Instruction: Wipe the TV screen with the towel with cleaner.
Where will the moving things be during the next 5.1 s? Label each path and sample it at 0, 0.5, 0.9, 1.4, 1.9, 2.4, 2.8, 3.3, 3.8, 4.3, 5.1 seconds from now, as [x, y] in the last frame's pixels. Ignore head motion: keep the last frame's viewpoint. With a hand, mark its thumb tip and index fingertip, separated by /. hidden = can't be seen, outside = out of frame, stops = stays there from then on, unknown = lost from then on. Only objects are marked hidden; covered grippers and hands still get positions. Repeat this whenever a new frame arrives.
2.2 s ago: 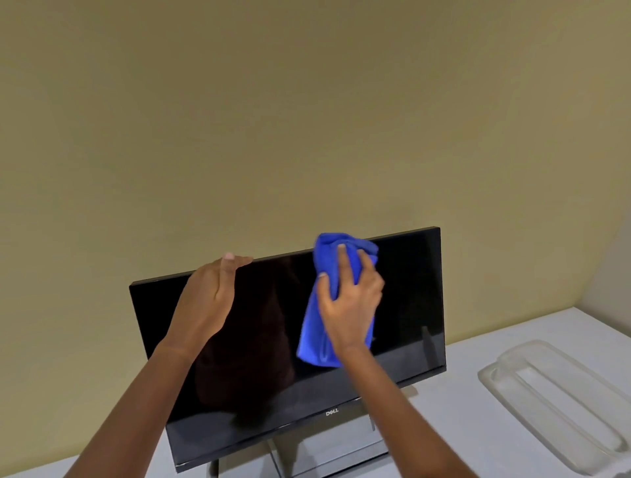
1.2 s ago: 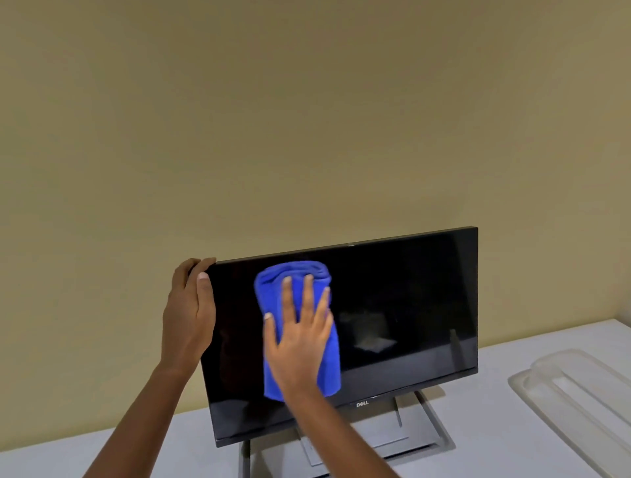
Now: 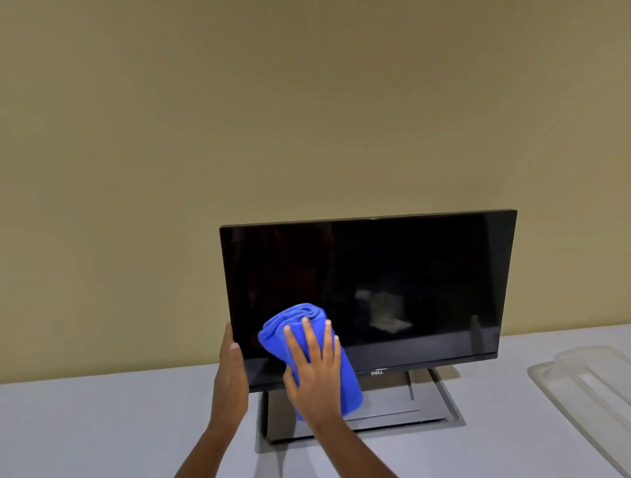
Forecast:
blue microfiber towel: [311, 358] [435, 394] [377, 422] [292, 436] [360, 429] [468, 421] [478, 300] [477, 277] [337, 312] [410, 289] [340, 264]
left hand: [235, 343]/[233, 318] [242, 384]/[239, 362] [234, 378]/[240, 360] [236, 380]/[241, 363] [230, 381]/[237, 362] [240, 379]/[235, 363] [311, 300]/[289, 273] [317, 233]/[301, 215] [301, 219]/[306, 218] [297, 218]/[306, 217] [301, 220]/[305, 227]
right hand: [286, 373]/[285, 329] [432, 428]/[405, 386] [351, 411]/[352, 373] [275, 431]/[272, 397] [337, 411]/[339, 376] [460, 382]/[468, 359] [479, 288]/[508, 266] [465, 274]/[485, 258] [307, 323]/[314, 295] [398, 297]/[398, 268] [314, 274]/[323, 239]

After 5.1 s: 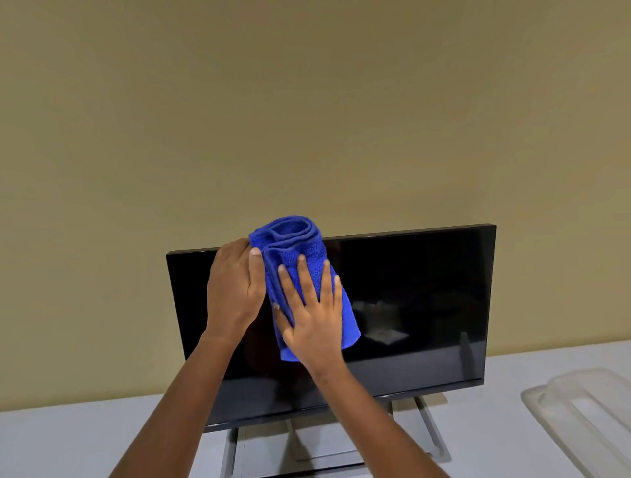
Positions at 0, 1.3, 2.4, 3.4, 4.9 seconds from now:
blue microfiber towel: [304, 288] [229, 360] [283, 358] [346, 351] outside
left hand: [251, 244]/[263, 250] [121, 245]/[177, 246] [136, 262]/[178, 247] [166, 347]/[185, 329] [290, 442]/[293, 419]
right hand: [276, 300]/[284, 262] [226, 390]/[202, 357] [278, 369]/[263, 346] [313, 355]/[353, 347] [405, 469]/[401, 424]

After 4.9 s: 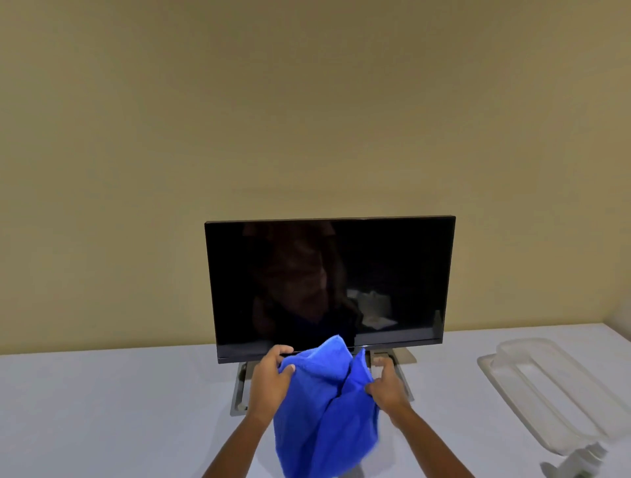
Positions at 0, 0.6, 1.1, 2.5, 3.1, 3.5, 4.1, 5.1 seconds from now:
blue microfiber towel: [325, 409] [381, 397] [400, 418] [407, 405] [433, 410] [394, 399] [380, 438] [364, 384]
left hand: [290, 364]/[292, 350] [270, 361]/[280, 348] [356, 355]/[367, 348] [328, 375]/[328, 361] [408, 356]/[401, 357] [358, 350]/[357, 356] [321, 411]/[330, 407] [381, 399]/[355, 351]
right hand: [374, 390]/[373, 363] [450, 354]/[441, 343] [429, 352]/[417, 342] [427, 354]/[422, 350] [413, 360]/[411, 349] [436, 387]/[423, 388] [409, 401]/[397, 393] [362, 363]/[371, 370]

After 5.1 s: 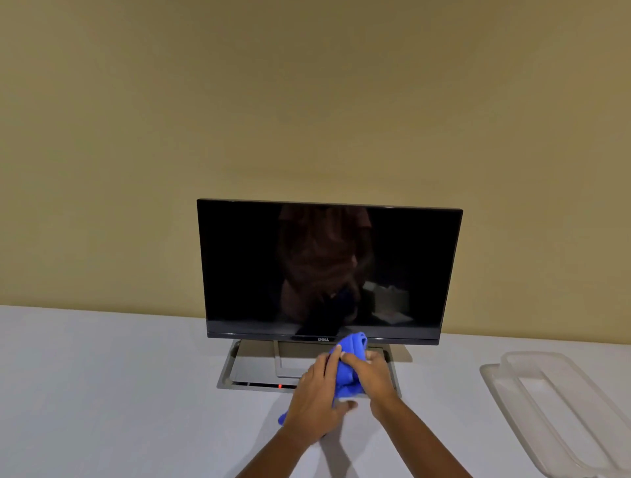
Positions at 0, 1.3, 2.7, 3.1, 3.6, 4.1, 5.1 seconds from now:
blue microfiber towel: [340, 375] [243, 284] [353, 315] [378, 237] [386, 243] [376, 325] [320, 262]
left hand: [354, 392]/[336, 341] [161, 235]/[205, 231] [218, 233]/[204, 218] [305, 200]/[299, 186] [306, 202]/[306, 199] [301, 200]/[307, 204] [292, 189]/[307, 200]
right hand: [342, 353]/[349, 361] [229, 300]/[213, 280] [357, 317]/[327, 305] [356, 237]/[368, 211] [373, 247]/[380, 220] [364, 316]/[392, 319] [295, 250]/[314, 235]

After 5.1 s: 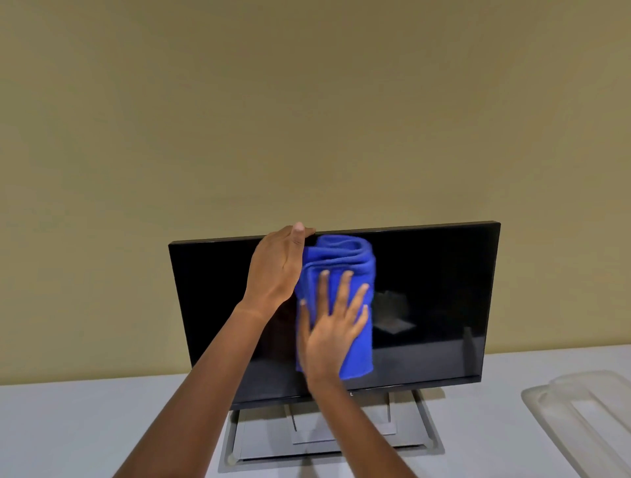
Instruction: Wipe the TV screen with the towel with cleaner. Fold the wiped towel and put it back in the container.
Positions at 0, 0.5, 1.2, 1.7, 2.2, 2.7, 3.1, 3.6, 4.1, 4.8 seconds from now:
blue microfiber towel: [336, 306] [321, 330] [389, 449] [463, 451] [520, 457] outside outside outside [619, 448] outside
left hand: [296, 222]/[313, 230] [271, 268]/[272, 243] [385, 387]/[377, 371] [405, 382]/[420, 380] [439, 431]/[389, 359] [571, 384]/[576, 372] [619, 348]/outside [626, 377]/outside [617, 422]/[609, 403] [607, 439]/[608, 409]
right hand: [303, 295]/[324, 271] [299, 344]/[305, 293] [368, 433]/[390, 378] [492, 471]/[480, 461] [579, 438]/[560, 421] outside outside outside outside/[626, 427] outside

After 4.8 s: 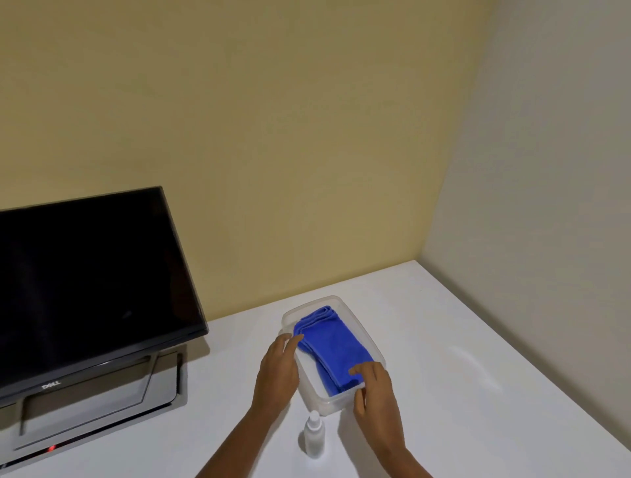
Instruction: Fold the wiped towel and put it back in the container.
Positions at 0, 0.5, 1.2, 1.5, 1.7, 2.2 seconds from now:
small white spray bottle: [314, 437] [318, 428] [318, 339] [309, 349] [301, 340] [297, 332]
left hand: [287, 353]/[298, 329] [290, 441]/[308, 423] [290, 356]/[279, 324] [302, 354]/[283, 316] [301, 361]/[285, 321] [302, 361]/[286, 321]
right hand: [366, 388]/[346, 372] [308, 445]/[311, 428] [311, 343]/[317, 338] [301, 349]/[307, 337] [294, 340]/[294, 329] [291, 332]/[286, 325]

